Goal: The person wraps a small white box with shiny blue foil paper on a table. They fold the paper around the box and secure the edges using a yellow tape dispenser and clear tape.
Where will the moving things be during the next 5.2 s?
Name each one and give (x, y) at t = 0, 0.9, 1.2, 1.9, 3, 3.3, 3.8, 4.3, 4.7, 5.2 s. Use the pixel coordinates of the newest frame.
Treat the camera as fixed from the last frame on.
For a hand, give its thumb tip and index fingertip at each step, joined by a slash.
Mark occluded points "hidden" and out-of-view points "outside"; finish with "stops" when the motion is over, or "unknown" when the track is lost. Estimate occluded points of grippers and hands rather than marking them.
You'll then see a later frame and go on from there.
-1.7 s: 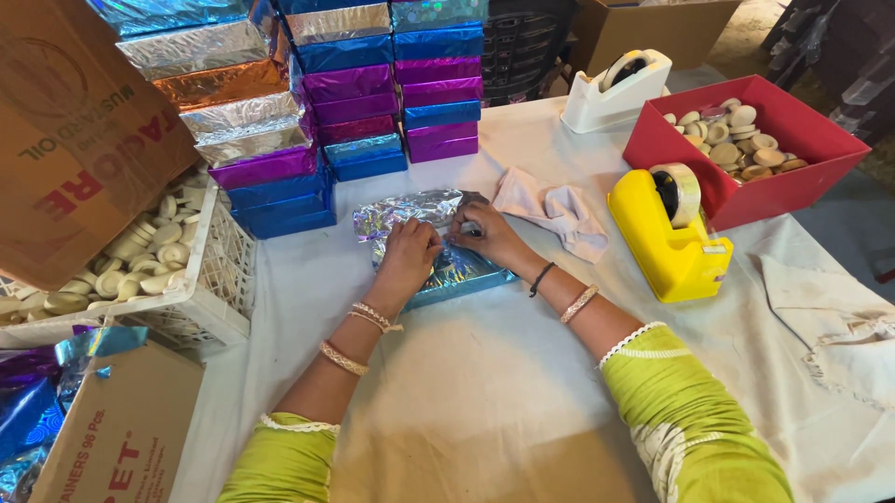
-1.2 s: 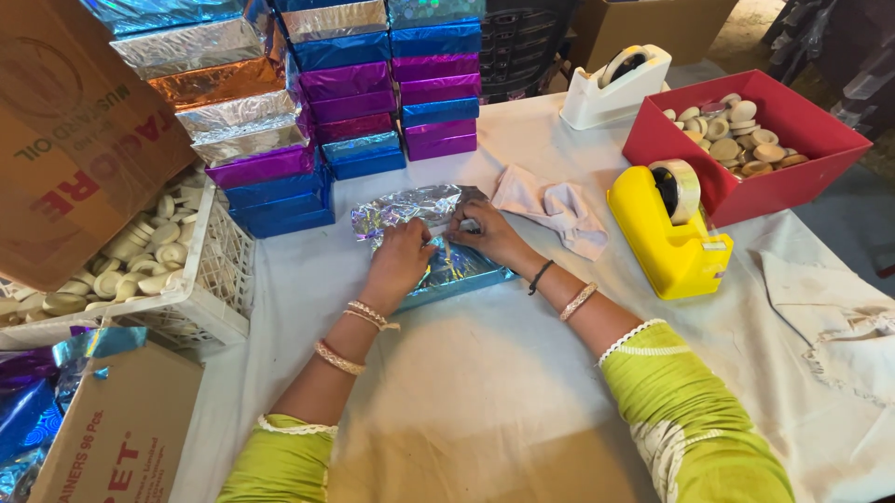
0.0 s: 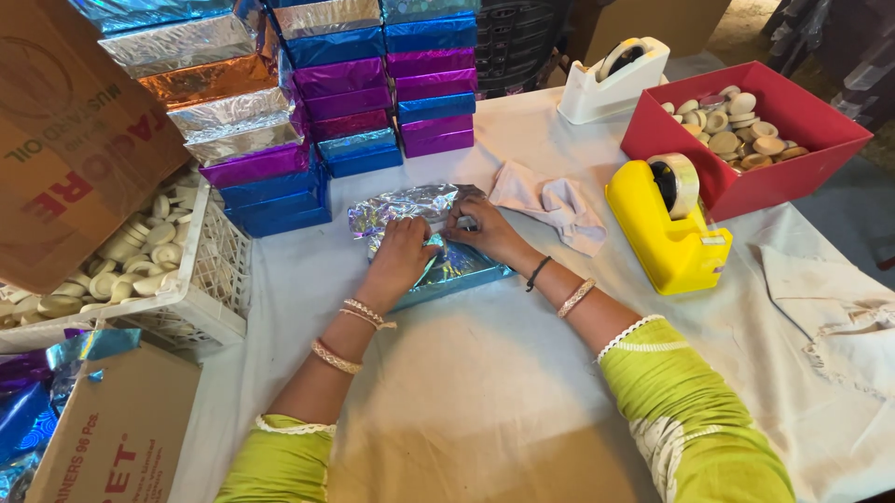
small box with shiny blue foil wrapping: (436, 249) (435, 247) (437, 245) (436, 248) (434, 248) (439, 249) (441, 251) (439, 252) (440, 250) (455, 256)
left hand: (437, 249)/(427, 239) (447, 250)/(439, 239) (447, 251)/(441, 242) (405, 250)/(403, 242) (449, 267)/(444, 246) (449, 267)/(447, 244) (450, 269)/(451, 242) (452, 271)/(451, 243) (451, 270)/(450, 241) (468, 272)/(466, 245)
right hand: (445, 236)/(452, 229) (450, 235)/(453, 227) (451, 221)/(456, 219) (445, 238)/(449, 228) (449, 237)/(451, 227) (464, 206)/(464, 210) (491, 223)/(492, 206) (478, 237)/(477, 205) (482, 226)/(479, 206) (600, 204)/(607, 185)

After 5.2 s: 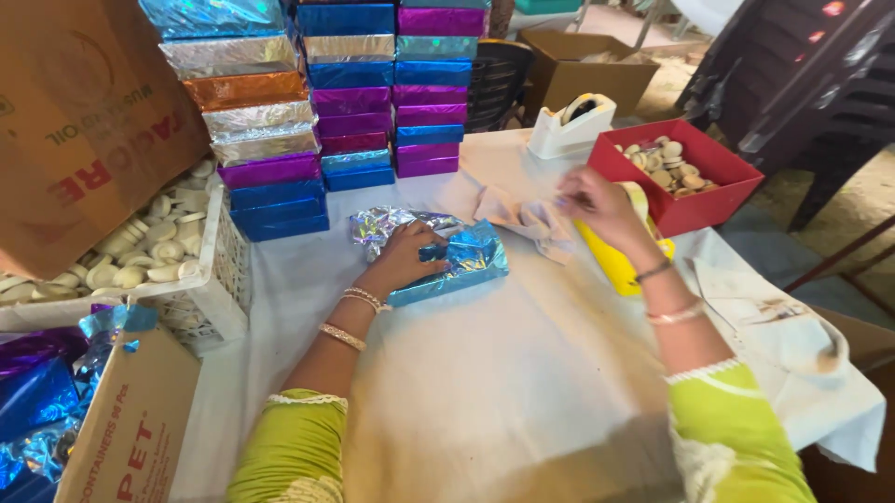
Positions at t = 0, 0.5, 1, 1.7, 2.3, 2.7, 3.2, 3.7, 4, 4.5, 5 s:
piece of clear tape: hidden hidden hidden (647, 219) (653, 224) (655, 230) (659, 240) (661, 246) (635, 238) (428, 230) (420, 229)
left hand: (448, 271)/(444, 247) (436, 266)/(433, 241) (437, 265)/(433, 242) (437, 266)/(433, 242) (437, 266)/(433, 242) (437, 264)/(435, 240) (438, 264)/(436, 240) (440, 265)/(437, 240) (442, 265)/(439, 240) (438, 269)/(432, 242) (441, 268)/(423, 231)
right hand: (559, 203)/(564, 187) (690, 235)/(688, 228) (653, 220)/(651, 220) (653, 214)/(652, 215) (658, 218)/(661, 217) (662, 226)/(670, 228) (663, 240)/(665, 244) (658, 245)/(661, 249) (631, 236)/(636, 237) (430, 246)/(433, 237) (431, 246)/(431, 237)

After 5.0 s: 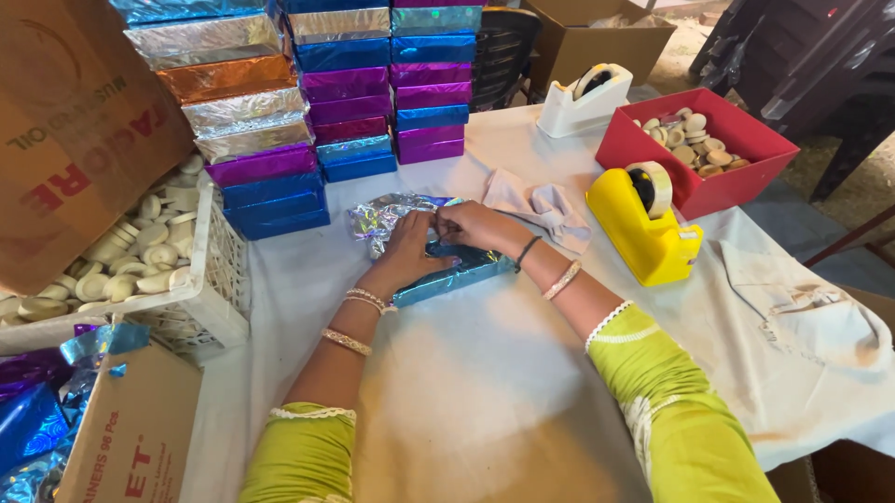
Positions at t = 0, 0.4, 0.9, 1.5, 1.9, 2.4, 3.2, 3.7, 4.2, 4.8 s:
right hand: (445, 242)/(445, 232) (445, 245)/(442, 228) (444, 244)/(447, 226) (443, 247)/(443, 224) (442, 247)/(435, 218) (447, 234)/(458, 220) (447, 243)/(441, 224) (441, 235)/(434, 232) (433, 225)/(433, 227) (437, 241)/(431, 234)

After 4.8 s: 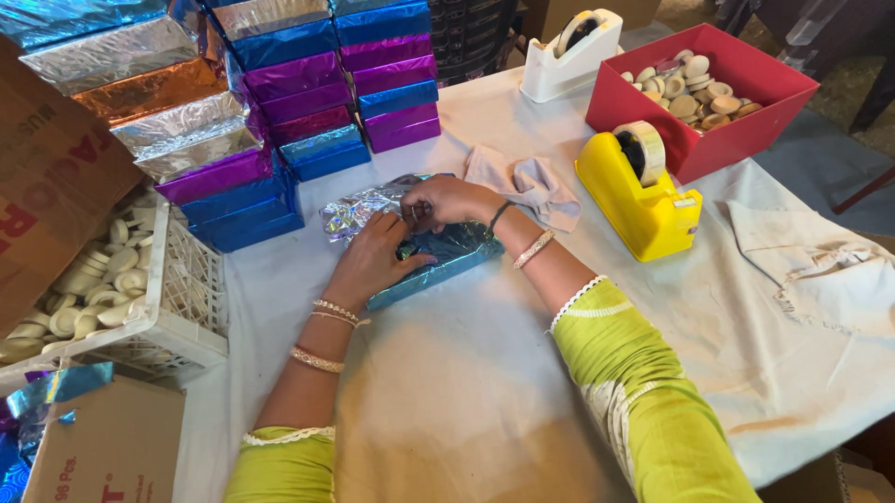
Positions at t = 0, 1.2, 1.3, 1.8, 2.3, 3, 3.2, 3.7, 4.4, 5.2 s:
left hand: (432, 263)/(411, 227) (431, 262)/(404, 237) (431, 262)/(405, 237) (430, 260)/(404, 239) (431, 261)/(406, 238) (429, 262)/(403, 236) (430, 262)/(403, 235) (429, 262)/(402, 237) stops
right hand: (418, 232)/(411, 225) (416, 230)/(414, 225) (413, 229)/(411, 222) (411, 227)/(412, 222) (415, 231)/(408, 224) (412, 227)/(413, 223) (412, 226)/(412, 222) (415, 230)/(411, 227) (409, 228)/(411, 225) (415, 213)/(409, 214)

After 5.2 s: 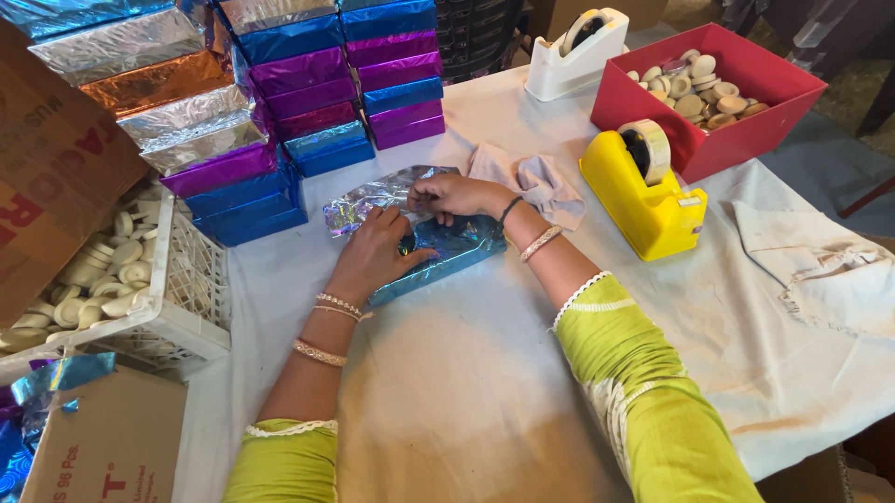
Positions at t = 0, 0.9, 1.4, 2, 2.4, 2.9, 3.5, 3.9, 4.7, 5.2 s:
left hand: (433, 258)/(405, 238) (432, 257)/(406, 231) (431, 256)/(403, 235) (410, 233)/(401, 229) (404, 235)/(399, 229) (413, 250)/(402, 229) (409, 252)/(399, 230) (387, 236)/(382, 221) (388, 184)/(380, 185) (393, 226)/(393, 230)
right hand: (419, 208)/(413, 210) (415, 228)/(406, 206) (423, 206)/(419, 199) (419, 193)/(419, 196) (419, 235)/(414, 222) (424, 233)/(416, 222) (423, 255)/(424, 241) (423, 254)/(425, 241) (418, 256)/(417, 244) (419, 256)/(415, 245)

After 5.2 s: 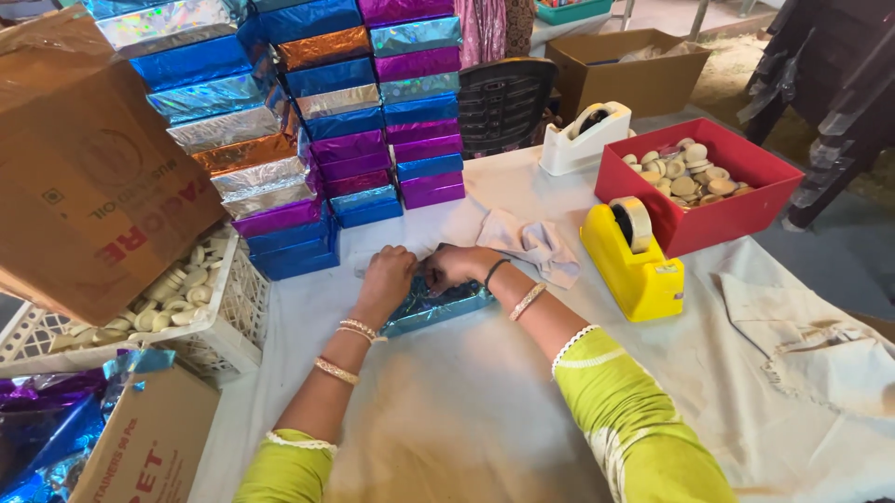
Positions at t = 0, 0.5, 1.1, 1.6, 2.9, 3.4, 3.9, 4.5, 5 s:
left hand: (412, 267)/(412, 271) (412, 281)/(412, 282) (419, 289)/(412, 273) (420, 290)/(414, 275) (428, 301)/(417, 274) (429, 298)/(415, 273) (429, 296)/(417, 272) (429, 295)/(417, 276) (419, 299)/(417, 285)
right hand: (435, 297)/(433, 286) (432, 295)/(434, 286) (428, 287)/(432, 280) (440, 282)/(436, 274) (433, 281)/(419, 266) (427, 275)/(424, 273) (432, 286)/(420, 273) (431, 288)/(423, 281) (431, 287)/(428, 282)

